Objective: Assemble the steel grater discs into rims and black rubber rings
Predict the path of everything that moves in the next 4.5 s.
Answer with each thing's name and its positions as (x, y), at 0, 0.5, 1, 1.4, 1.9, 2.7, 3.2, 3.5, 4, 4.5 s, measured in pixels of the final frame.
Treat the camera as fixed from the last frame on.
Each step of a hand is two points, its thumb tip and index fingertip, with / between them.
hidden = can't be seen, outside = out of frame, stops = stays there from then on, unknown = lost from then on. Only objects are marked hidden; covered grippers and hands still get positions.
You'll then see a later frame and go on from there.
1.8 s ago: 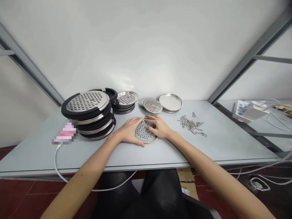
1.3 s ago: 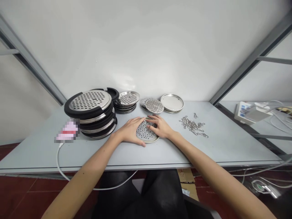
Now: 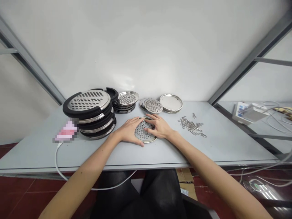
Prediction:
right hand: (145, 130)/(144, 120) (149, 122)/(147, 119) (155, 118)/(154, 116) (154, 118)/(154, 112) (153, 120)/(152, 117) stops

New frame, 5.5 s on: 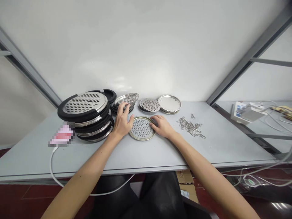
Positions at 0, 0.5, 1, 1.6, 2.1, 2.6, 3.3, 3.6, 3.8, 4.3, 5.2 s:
perforated steel lid: (126, 100) (126, 97) (132, 96) (153, 110) (151, 109) (148, 111) (146, 116) (145, 122) (144, 124) (143, 127) (144, 127)
left hand: (132, 114)/(132, 104) (131, 112)/(130, 100) (133, 114)/(134, 102) (144, 130)/(151, 118) (138, 120)/(135, 105) (141, 126)/(134, 104) (143, 130)/(133, 106) (141, 133)/(134, 112) (141, 135)/(135, 114) (139, 138)/(133, 115) (139, 139)/(136, 117)
right hand: (151, 123)/(150, 120) (151, 123)/(150, 120) (151, 123)/(150, 118) (165, 113)/(163, 107) (160, 114)/(160, 109) (160, 113)/(162, 102) (155, 129)/(157, 105) (155, 135)/(152, 113) (154, 136)/(151, 116) (152, 139)/(149, 119) (152, 139)/(149, 120)

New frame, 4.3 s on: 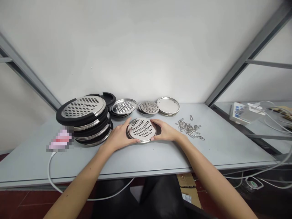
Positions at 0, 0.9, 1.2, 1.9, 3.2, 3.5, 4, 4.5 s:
perforated steel lid: (142, 130) (142, 130) (143, 130) (143, 130) (144, 124) stops
left hand: (138, 141)/(132, 117) (138, 141)/(135, 120) (138, 142)/(135, 125) (138, 144)/(135, 124) (139, 133)/(140, 124) (137, 133)/(140, 123) (137, 132)/(139, 123) (134, 129)/(136, 123)
right hand: (150, 141)/(148, 122) (150, 142)/(148, 122) (150, 142)/(148, 122) (151, 142)/(149, 121) (151, 133)/(148, 120) (153, 128)/(149, 121) (151, 128)/(149, 121) (153, 125)/(152, 115)

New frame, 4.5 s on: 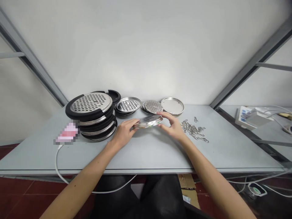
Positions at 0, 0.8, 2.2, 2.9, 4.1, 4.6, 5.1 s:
perforated steel lid: (149, 120) (148, 119) (145, 125) (150, 130) (156, 127) (159, 126) (163, 124)
round black rubber holder: (108, 97) (108, 97) (108, 97) (108, 97) (110, 95) (150, 107) (138, 133)
left hand: (138, 127)/(140, 122) (137, 125)/(137, 117) (142, 136)/(140, 122) (146, 137)/(146, 124) (126, 100)/(124, 99) (138, 122)/(146, 120) (124, 141)/(134, 143)
right hand: (158, 124)/(157, 114) (159, 123)/(157, 117) (150, 137)/(146, 127) (150, 127)/(150, 118) (157, 124)/(155, 120) (160, 122)/(160, 122) (163, 121)/(163, 119)

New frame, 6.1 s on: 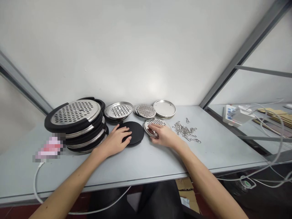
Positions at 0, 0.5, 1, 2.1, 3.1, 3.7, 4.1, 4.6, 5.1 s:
perforated steel lid: (156, 128) (147, 132) (145, 132) (141, 133) (138, 134) stops
round black rubber holder: (130, 133) (136, 139) stops
left hand: (130, 137)/(133, 133) (135, 138)/(139, 128) (134, 145)/(135, 130) (133, 149)/(135, 131) (133, 148)/(131, 123) (133, 148)/(130, 123) (134, 148)/(133, 124) (133, 148)/(130, 122) (133, 149)/(132, 125)
right hand: (154, 137)/(147, 129) (149, 145)/(139, 136) (153, 127)/(152, 124) (150, 146)/(145, 125) (148, 144)/(145, 123) (146, 145)/(144, 123) (147, 145)/(146, 121) stops

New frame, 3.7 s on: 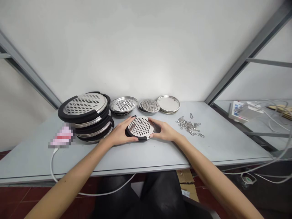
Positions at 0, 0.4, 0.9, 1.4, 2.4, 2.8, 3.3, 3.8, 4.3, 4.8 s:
left hand: (137, 140)/(135, 117) (138, 140)/(137, 118) (137, 140)/(135, 116) (137, 141)/(136, 119) (138, 142)/(139, 123) stops

